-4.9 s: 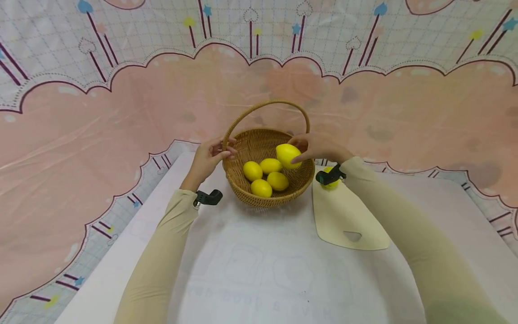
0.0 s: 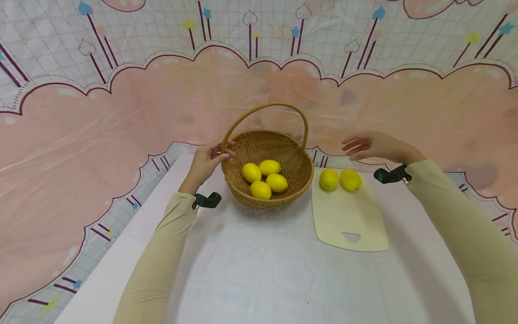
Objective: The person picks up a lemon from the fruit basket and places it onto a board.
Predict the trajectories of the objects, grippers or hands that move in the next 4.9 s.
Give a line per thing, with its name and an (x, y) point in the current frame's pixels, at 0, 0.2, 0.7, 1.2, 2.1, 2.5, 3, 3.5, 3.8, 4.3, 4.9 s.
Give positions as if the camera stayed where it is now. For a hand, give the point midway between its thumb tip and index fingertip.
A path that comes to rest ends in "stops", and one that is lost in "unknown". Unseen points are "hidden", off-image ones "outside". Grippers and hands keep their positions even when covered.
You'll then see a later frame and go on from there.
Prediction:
left hand: (227, 148) (226, 148) (227, 149) (226, 148) (226, 134) (225, 133) (226, 135) (228, 137) stops
right hand: (339, 152) (322, 154) (282, 161) (270, 168) (265, 175) (267, 177) (268, 179) stops

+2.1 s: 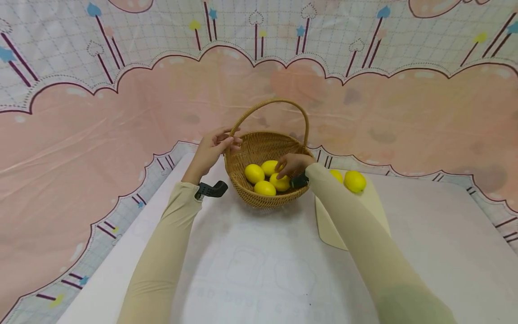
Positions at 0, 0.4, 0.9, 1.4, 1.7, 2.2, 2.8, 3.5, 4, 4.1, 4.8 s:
yellow lemon: (280, 182) (280, 182) (281, 182) (282, 181) (282, 182) (282, 182) (282, 181) (280, 176) (278, 170) (278, 166) (295, 158)
right hand: (270, 173) (272, 176) (273, 178) (275, 179) (275, 180) (275, 180) (276, 178) (274, 173) (272, 167) (272, 165) (289, 158)

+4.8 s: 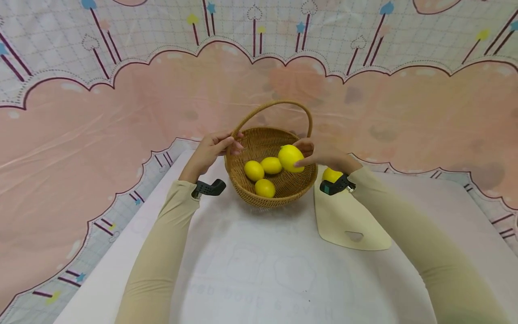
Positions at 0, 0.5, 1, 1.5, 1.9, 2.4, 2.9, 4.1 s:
yellow lemon: (291, 158) (320, 166) (337, 186) (337, 196) (335, 199) stops
right hand: (287, 158) (315, 164) (332, 184) (333, 193) (330, 197) (328, 195) (328, 198) (332, 195)

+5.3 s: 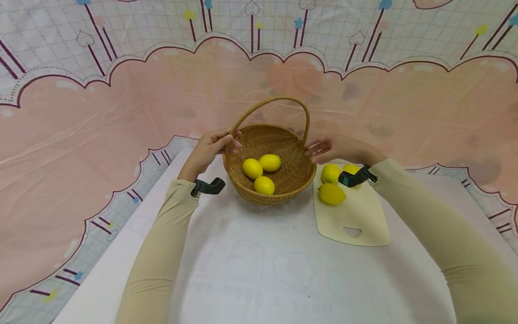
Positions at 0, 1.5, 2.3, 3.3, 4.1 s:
right hand: (302, 155) (257, 177) (259, 183) (258, 185) (255, 179)

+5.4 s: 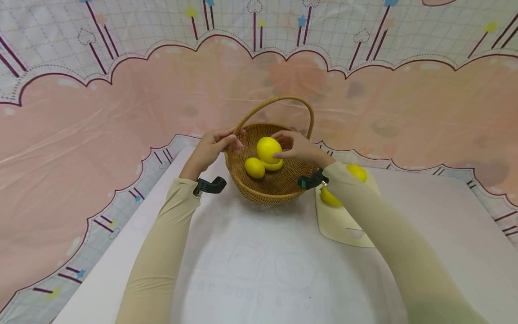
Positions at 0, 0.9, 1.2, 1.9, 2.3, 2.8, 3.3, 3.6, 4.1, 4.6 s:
yellow lemon: (269, 150) (324, 165) (338, 175) (362, 191) (364, 198) stops
left hand: (235, 135) (233, 135) (232, 135) (224, 132) stops
right hand: (266, 148) (319, 164) (335, 173) (357, 189) (359, 195) (358, 199) stops

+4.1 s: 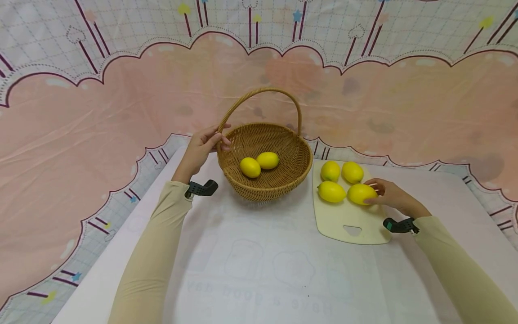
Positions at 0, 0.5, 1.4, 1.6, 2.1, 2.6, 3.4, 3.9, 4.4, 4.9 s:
right hand: (356, 194) (356, 193) (353, 161) (339, 154) (300, 146) (267, 144) (256, 147) (257, 154) (261, 159) (261, 163)

